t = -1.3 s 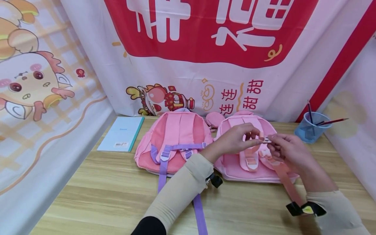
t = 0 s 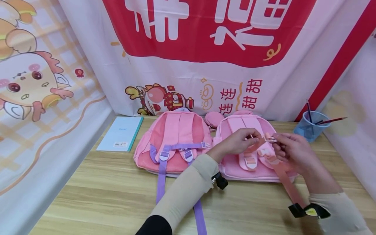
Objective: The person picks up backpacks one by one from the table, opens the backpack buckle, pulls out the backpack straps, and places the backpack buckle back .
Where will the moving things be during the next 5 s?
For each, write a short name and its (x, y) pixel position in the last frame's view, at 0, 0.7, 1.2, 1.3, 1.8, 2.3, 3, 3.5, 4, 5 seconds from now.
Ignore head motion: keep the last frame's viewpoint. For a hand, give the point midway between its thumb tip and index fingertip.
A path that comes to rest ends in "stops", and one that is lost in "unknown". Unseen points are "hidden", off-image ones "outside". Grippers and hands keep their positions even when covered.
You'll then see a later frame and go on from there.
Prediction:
peach backpack strap with buckle: (266, 138) (268, 138) (268, 139) (268, 139) (267, 138) (273, 139) (280, 148) (279, 154) stops
left hand: (256, 141) (254, 142) (255, 143) (254, 143) (255, 143) (258, 144) (252, 150) (250, 153) stops
right hand: (268, 136) (275, 135) (275, 137) (276, 137) (274, 135) (283, 135) (294, 144) (296, 154) (294, 157) (292, 158)

